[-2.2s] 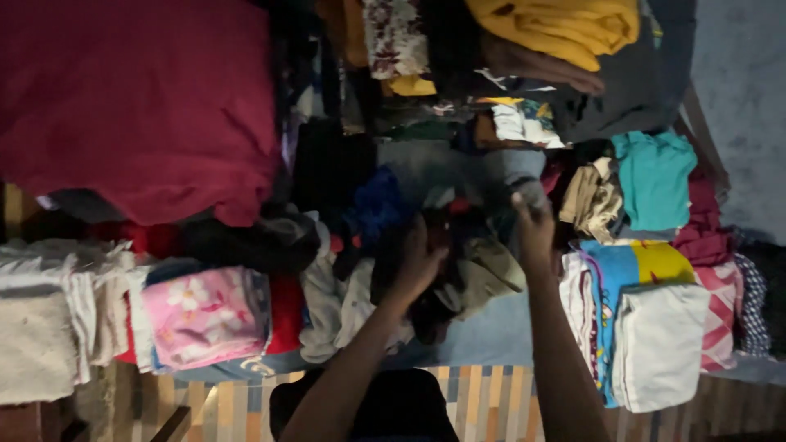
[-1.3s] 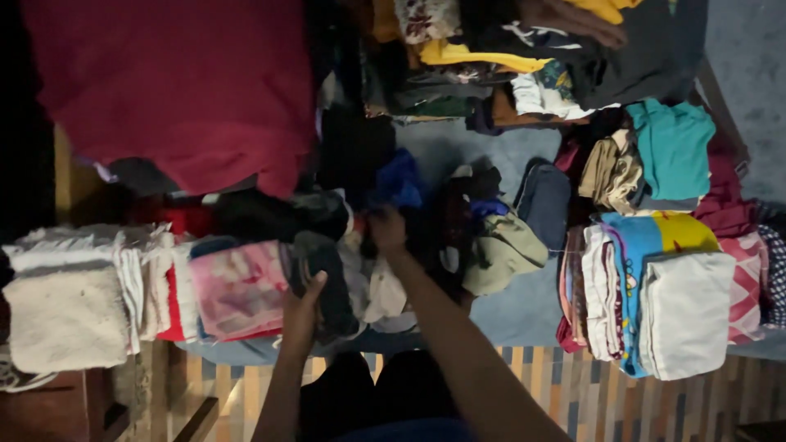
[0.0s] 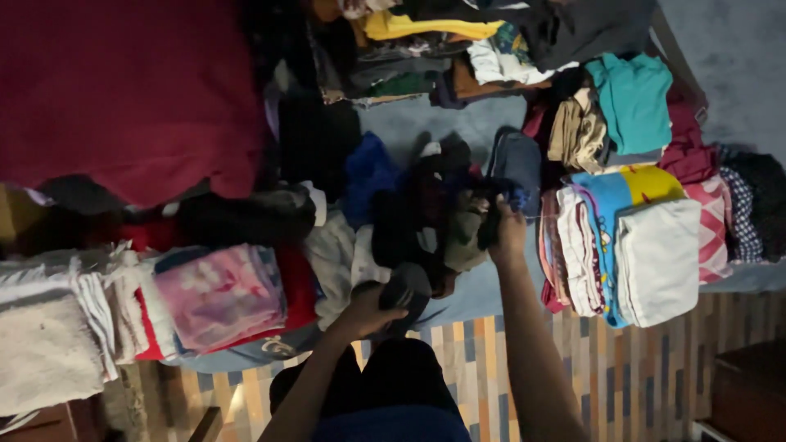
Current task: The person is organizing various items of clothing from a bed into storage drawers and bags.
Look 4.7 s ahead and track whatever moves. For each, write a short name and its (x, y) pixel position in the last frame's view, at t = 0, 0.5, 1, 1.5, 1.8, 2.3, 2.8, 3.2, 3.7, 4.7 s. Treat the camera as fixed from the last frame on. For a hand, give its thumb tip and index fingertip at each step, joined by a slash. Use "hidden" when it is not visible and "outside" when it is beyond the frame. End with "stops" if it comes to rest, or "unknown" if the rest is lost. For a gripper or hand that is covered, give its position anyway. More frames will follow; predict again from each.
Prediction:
bundle of gray, black and red socks: (403, 292) (404, 280) (379, 266) (358, 259) (349, 257) (300, 232) (286, 245) (328, 292) (333, 293) (343, 392)
olive green cloth: (467, 233) (491, 229) stops
left hand: (407, 313)/(397, 296) (400, 295)/(389, 260) (381, 279)/(374, 269) (361, 263)/(363, 253) (351, 257)/(349, 242) (311, 242)/(305, 234) (308, 273)/(293, 260) (322, 304)/(312, 284) (331, 311)/(309, 282) (298, 370)/(312, 307)
right hand: (499, 198)/(494, 204) (461, 223)/(474, 211) (521, 203)/(547, 193) (399, 233)/(396, 198) (399, 234)/(394, 203) (522, 172)/(521, 183) (433, 219)/(438, 212) (356, 215)/(349, 206) (393, 157)/(402, 140) (381, 353)/(275, 297)

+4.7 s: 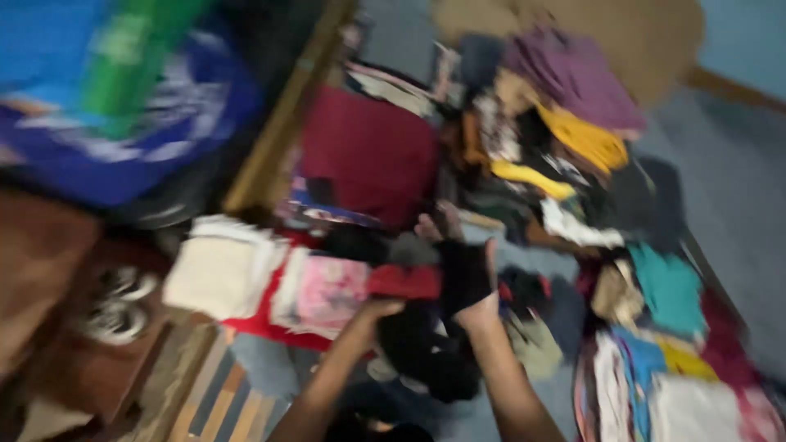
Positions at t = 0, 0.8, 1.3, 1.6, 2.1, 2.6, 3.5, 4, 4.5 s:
bundle of gray, black and red socks: (430, 313) (349, 287) (322, 284) (350, 206) (344, 147) (349, 137) (191, 279) (388, 223) (452, 283)
stack of light blue, yellow and green tote bags: (86, 49) (86, 49) (86, 49) (86, 49) (273, 35) (204, 42) (45, 327) (259, 266) (259, 266)
folded white cloth: hidden hidden hidden hidden hidden hidden (359, 85) (359, 85) (388, 130)
left hand: (393, 310)/(404, 287) (338, 242)/(318, 210) (315, 231)/(308, 214) (190, 152)/(180, 126) (244, 39)/(207, 30) (158, 75)/(137, 48) (50, 389)/outside (285, 170)/(273, 137) (375, 132)/(376, 105)
right hand: (491, 240)/(446, 216) (342, 265)/(352, 237) (319, 249)/(324, 229) (360, 186)/(345, 180) (353, 112)/(325, 114) (325, 113)/(336, 105) (158, 284)/(151, 250) (386, 219)/(370, 195) (493, 257)/(441, 227)

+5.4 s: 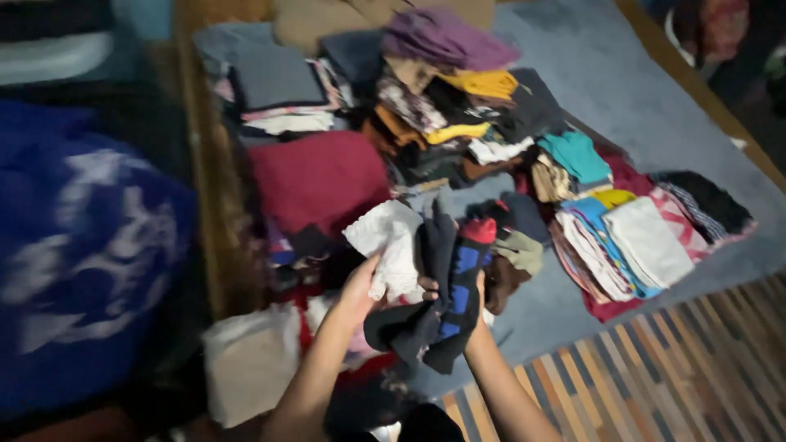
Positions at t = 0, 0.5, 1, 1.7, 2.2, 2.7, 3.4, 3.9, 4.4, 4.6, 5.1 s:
bundle of gray, black and red socks: (445, 292) (529, 156) (552, 68) (411, 90) (260, 58) (181, 172) stops
small bundle of dark patterned socks: (505, 216) (505, 216) (505, 216) (505, 216) (505, 216) (505, 216) (505, 216) (505, 216) (502, 227) (478, 250) (473, 274)
dark blue tote bag with white print: (80, 252) (80, 252) (80, 252) (80, 252) (243, 160) (230, 181) (181, 301) stops
folded white cloth: (387, 246) (463, 133) (444, 54) (453, 75) stops
left hand: (378, 252)/(403, 251) (460, 134)/(450, 119) (441, 70)/(420, 51) (193, 106)/(175, 90) (160, 124)/(151, 111) (148, 184)/(36, 168) (330, 200)/(327, 193) (457, 257)/(460, 251) (468, 260)/(481, 267) (467, 262)/(473, 263) (464, 264)/(470, 264)
right hand: (477, 267)/(433, 264) (534, 154)/(501, 159) (540, 40)/(522, 44) (396, 36)/(382, 40) outside (212, 158)/(206, 169) (349, 214)/(340, 200) (489, 270)/(488, 260) (490, 260)/(488, 242) (491, 274)/(486, 267) (500, 249)/(503, 240)

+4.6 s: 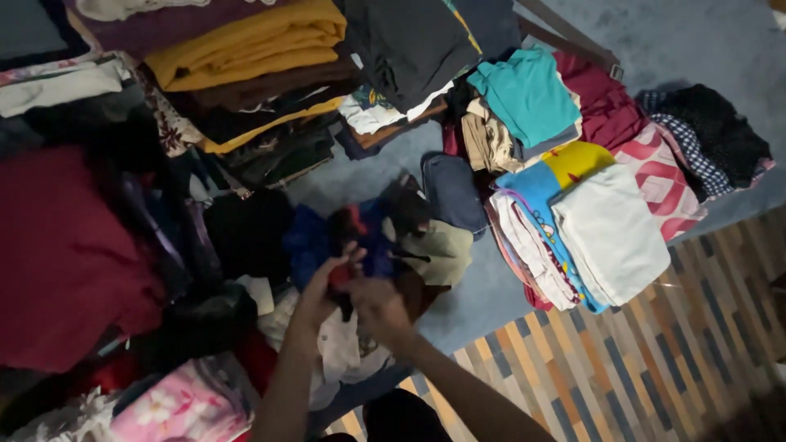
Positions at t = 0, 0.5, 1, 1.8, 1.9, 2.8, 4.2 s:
small bundle of dark patterned socks: (348, 252) (340, 286) (298, 310) (267, 375) (270, 378) outside outside
royal blue garment: (317, 243) (317, 243) (317, 243) (322, 215) (359, 246) stops
left hand: (339, 253)/(352, 247) (331, 261)/(346, 250) (289, 278)/(308, 273) (300, 412)/(320, 380) (302, 413)/(322, 389) outside outside
right hand: (365, 290)/(358, 281) (403, 207)/(411, 191) (340, 302)/(337, 283) (354, 225)/(358, 198) (324, 238)/(322, 219) outside/(167, 420) outside

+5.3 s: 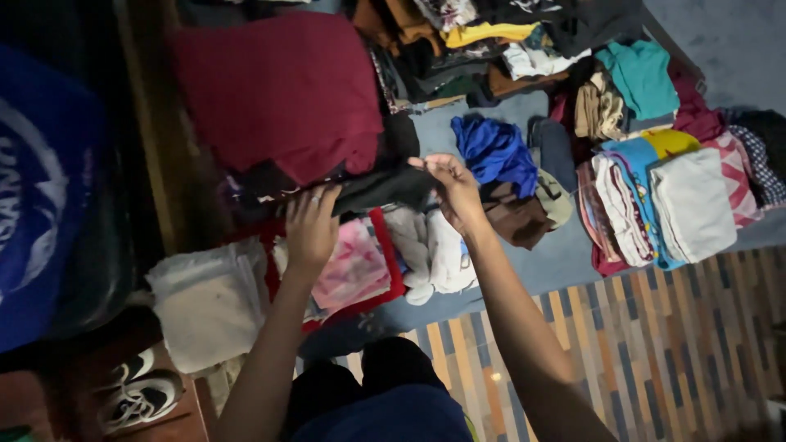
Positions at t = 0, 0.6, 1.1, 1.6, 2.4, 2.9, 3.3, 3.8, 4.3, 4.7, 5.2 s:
dark blue tote bag with white print: (43, 196) (43, 196) (43, 196) (43, 196) (43, 196) (43, 196) (43, 196) (43, 196) outside outside outside
bundle of light gray socks: (411, 252) (411, 252) (392, 221) (379, 224) (394, 227) (386, 240) (378, 233) (91, 115) hidden hidden hidden
white socks with blue marks: (451, 252) (449, 224) (444, 221) (443, 211) (453, 245) (453, 245) (453, 245) (453, 245) hidden hidden hidden
olive green cloth: (554, 199) (554, 199) (554, 199) (554, 199) (554, 199) (524, 192) (535, 187) hidden hidden hidden hidden
brown cloth: (516, 217) (516, 217) (516, 217) (516, 217) (516, 217) (474, 219) (490, 213) hidden hidden hidden hidden
left hand: (340, 217)/(337, 185) (358, 217)/(363, 193) (392, 243)/(399, 235) (395, 258)/(388, 249) (376, 245)/(383, 242) (369, 253)/(376, 244) (362, 244)/(371, 231) outside outside unknown
right hand: (433, 165)/(427, 161) (457, 230)/(461, 224) (467, 217)/(479, 200) (401, 259)/(412, 235) (508, 222)/(528, 227) (513, 223)/(514, 227) (403, 250)/(417, 211) (229, 167)/(214, 90) unknown

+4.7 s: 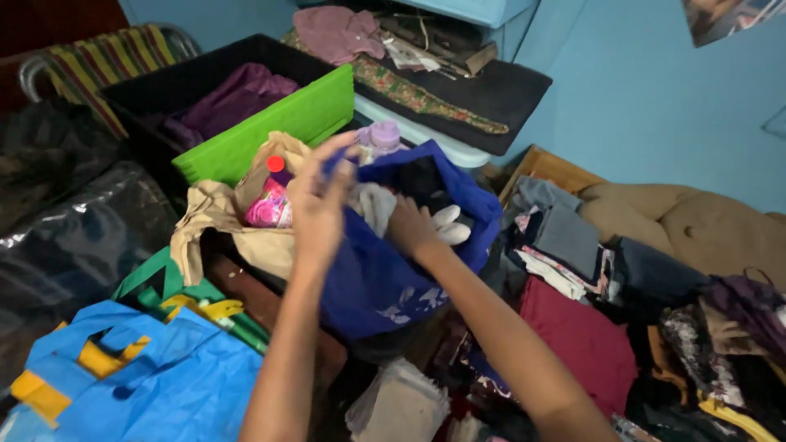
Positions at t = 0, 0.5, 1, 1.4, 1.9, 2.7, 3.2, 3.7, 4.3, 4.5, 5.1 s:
dark blue tote bag with white print: (405, 252) (387, 235) (400, 260) (409, 258) (418, 261) (409, 257) (405, 258) (397, 250) (384, 251) (391, 260) (412, 251)
bundle of light gray socks: (393, 211) (392, 219) (465, 229) (465, 229) (465, 229) (465, 229) (465, 229) hidden hidden hidden hidden
left hand: (351, 169)/(353, 146) (430, 240)/(427, 205) (410, 182)/(414, 166) (454, 149)/(462, 140) (429, 146)/(427, 139) (435, 169)/(437, 188) (427, 162)/(429, 175) (412, 141)/(405, 134) (369, 130)/(361, 135) (398, 138)/(393, 143) (402, 116)/(408, 132)
right hand: (381, 231)/(375, 207) (477, 170)/(494, 175) (491, 200)/(490, 198) (460, 146)/(462, 119) (448, 179)/(445, 143) (449, 177)/(445, 180) (433, 179)/(427, 173) (427, 188)/(428, 191) (433, 224)/(438, 224) (443, 192)/(440, 182) (477, 169)/(472, 176)

